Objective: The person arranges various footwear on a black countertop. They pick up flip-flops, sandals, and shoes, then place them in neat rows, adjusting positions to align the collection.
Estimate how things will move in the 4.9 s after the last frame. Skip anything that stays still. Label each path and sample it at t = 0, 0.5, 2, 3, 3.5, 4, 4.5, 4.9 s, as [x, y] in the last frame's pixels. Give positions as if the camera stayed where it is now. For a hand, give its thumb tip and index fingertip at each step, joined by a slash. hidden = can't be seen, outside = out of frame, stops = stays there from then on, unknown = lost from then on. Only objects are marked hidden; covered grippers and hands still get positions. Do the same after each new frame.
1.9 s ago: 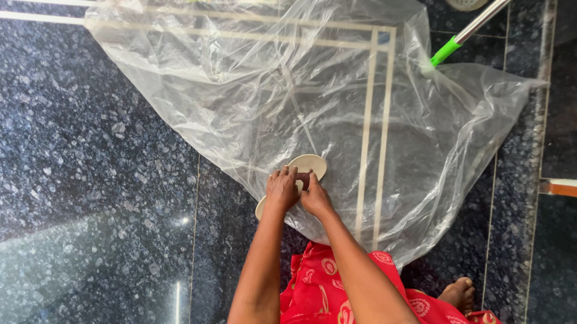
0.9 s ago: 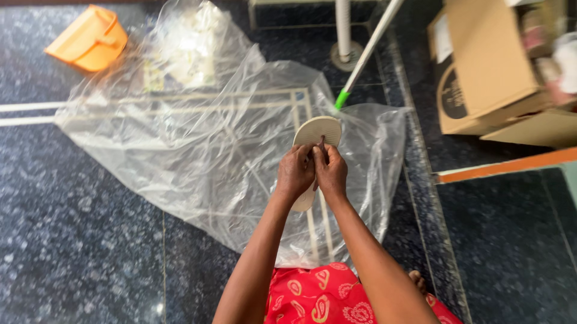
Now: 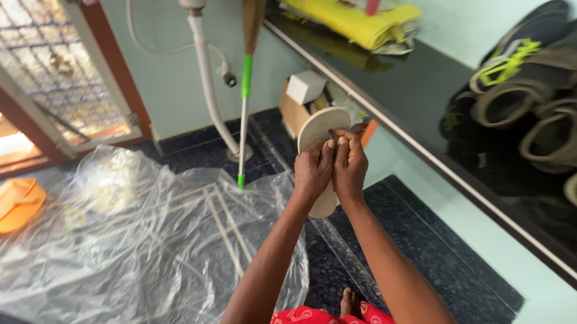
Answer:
beige flip-flop with maroon straps: [323, 162] [418, 132] outside outside outside outside outside outside
left hand: [330, 143]/[330, 150] [424, 107]/[443, 115] outside outside outside outside outside outside
right hand: [343, 138]/[334, 134] [426, 155]/[445, 123] outside outside outside outside outside outside

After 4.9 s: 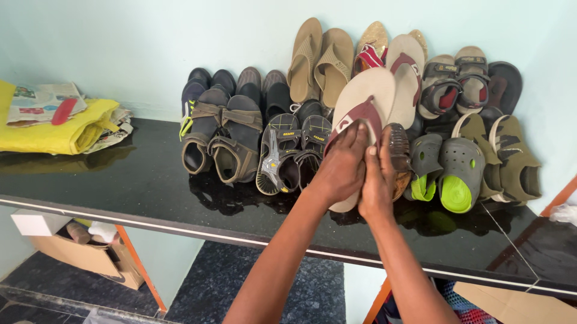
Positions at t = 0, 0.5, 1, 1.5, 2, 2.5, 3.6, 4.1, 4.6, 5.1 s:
beige flip-flop with maroon straps: [361, 135] [355, 140] [356, 131] [359, 130] [359, 126] [357, 128] [333, 157] [332, 175] [329, 172] [329, 169]
left hand: [364, 154]/[363, 125] [357, 178]/[363, 142] [343, 189]/[336, 157] [344, 199]/[338, 165] [344, 191]/[332, 160] [351, 166]/[355, 129] [318, 115]/[315, 94] [330, 108]/[316, 124] [316, 102]/[316, 116] [312, 98]/[314, 111]
right hand: [371, 147]/[385, 127] [369, 150]/[379, 128] [369, 141]/[381, 121] [373, 140]/[385, 121] [373, 138]/[385, 120] [362, 137]/[376, 120] [362, 122]/[355, 107] [353, 112]/[352, 119] [324, 113]/[349, 60] [307, 71]/[322, 24]

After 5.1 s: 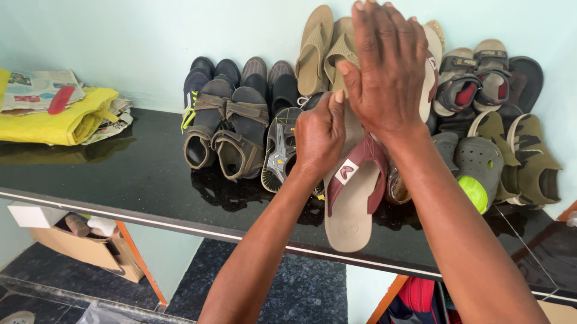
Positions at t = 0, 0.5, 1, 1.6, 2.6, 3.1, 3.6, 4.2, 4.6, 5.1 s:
beige flip-flop with maroon straps: [353, 171] [347, 159] [353, 160] [353, 140] [346, 133] [353, 133] [407, 117] [405, 139] [424, 132] [427, 119]
left hand: [340, 93]/[339, 108] [319, 86]/[322, 97] [332, 78]/[334, 93] [363, 95]/[353, 94] [332, 83]/[334, 92] [345, 87]/[344, 89] [422, 114]/[409, 76] [440, 104]/[401, 61] [430, 112]/[405, 79] [415, 174]/[386, 115]
right hand: [338, 63]/[362, 10] [352, 140]/[384, 76] [372, 117]/[394, 75] [373, 127]/[392, 89] [357, 139]/[370, 95] [359, 153]/[380, 114] [404, 139]/[429, 107] [411, 152]/[418, 122] [421, 147]/[437, 111] [424, 136]/[445, 105]

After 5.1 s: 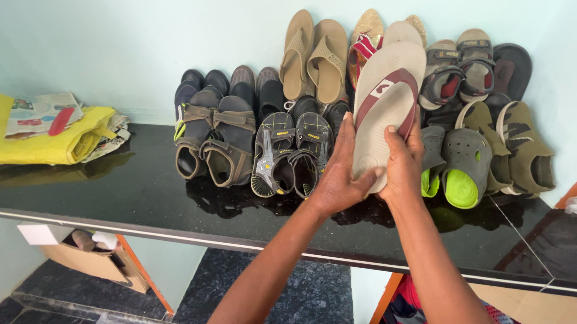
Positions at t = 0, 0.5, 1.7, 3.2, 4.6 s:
beige flip-flop with maroon straps: [387, 115] [384, 102] [376, 125] [353, 113] [343, 87]
left hand: [379, 171]/[345, 115] [353, 136]/[336, 104] [310, 122]/[323, 119] [331, 120]/[324, 94] [355, 103]/[325, 59]
right hand: [386, 132]/[405, 100] [385, 121]/[414, 91] [361, 136]/[406, 114] [367, 125]/[388, 83] [354, 120]/[365, 95]

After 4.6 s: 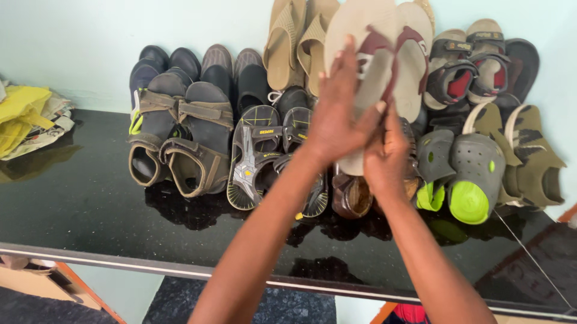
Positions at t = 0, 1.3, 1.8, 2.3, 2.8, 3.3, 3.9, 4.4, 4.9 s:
beige flip-flop with maroon straps: [362, 81] [368, 52] [371, 49] [369, 49] [368, 49] [368, 49] [363, 50] [366, 51] [426, 49]
beige flip-flop with maroon straps: [411, 61] [411, 61] [411, 61] [411, 61] [411, 61] [411, 61] [410, 61] [460, 51] [569, 67]
left hand: [379, 105]/[345, 39] [364, 104]/[365, 74] [363, 107]/[361, 77] [365, 108]/[360, 80] [365, 108]/[358, 80] [366, 107]/[360, 81] [359, 107]/[357, 85] [384, 91]/[381, 66] [444, 76]/[459, 35]
right hand: [372, 125]/[389, 93] [379, 75]/[386, 55] [373, 79]/[371, 63] [372, 82]/[377, 66] [370, 82]/[374, 65] [368, 81]/[372, 62] [376, 72]/[388, 69] [438, 55]/[444, 41] [549, 66]/[564, 46]

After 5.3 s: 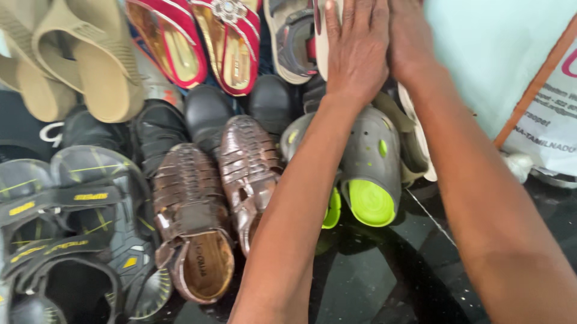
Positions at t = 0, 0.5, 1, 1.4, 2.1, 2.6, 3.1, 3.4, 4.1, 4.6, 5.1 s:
beige flip-flop with maroon straps: [335, 18] [340, 30] [346, 29] [349, 29] [364, 31] [378, 28] [394, 21] [407, 15] [387, 18] [352, 18] [334, 23]
beige flip-flop with maroon straps: [401, 9] [415, 24] [430, 31] [436, 37] [437, 26] stops
left hand: [374, 42]/outside [372, 49]/[376, 5] [379, 50]/[382, 15] [380, 50]/[382, 7] [355, 83]/[347, 40] [357, 106]/[363, 36] [355, 106]/[369, 50] [356, 105]/[367, 53] [369, 105]/[381, 51] [338, 64]/[316, 19] [331, 78]/[308, 20]
right hand: [376, 16]/outside [400, 42]/[390, 8] [390, 52]/[386, 15] [383, 59]/[382, 17] [368, 73]/[388, 55] [363, 88]/[392, 43] [405, 63]/[412, 47] [417, 60]/[429, 51] [388, 77]/[402, 45] [346, 63]/[352, 28] [342, 77]/[345, 47]

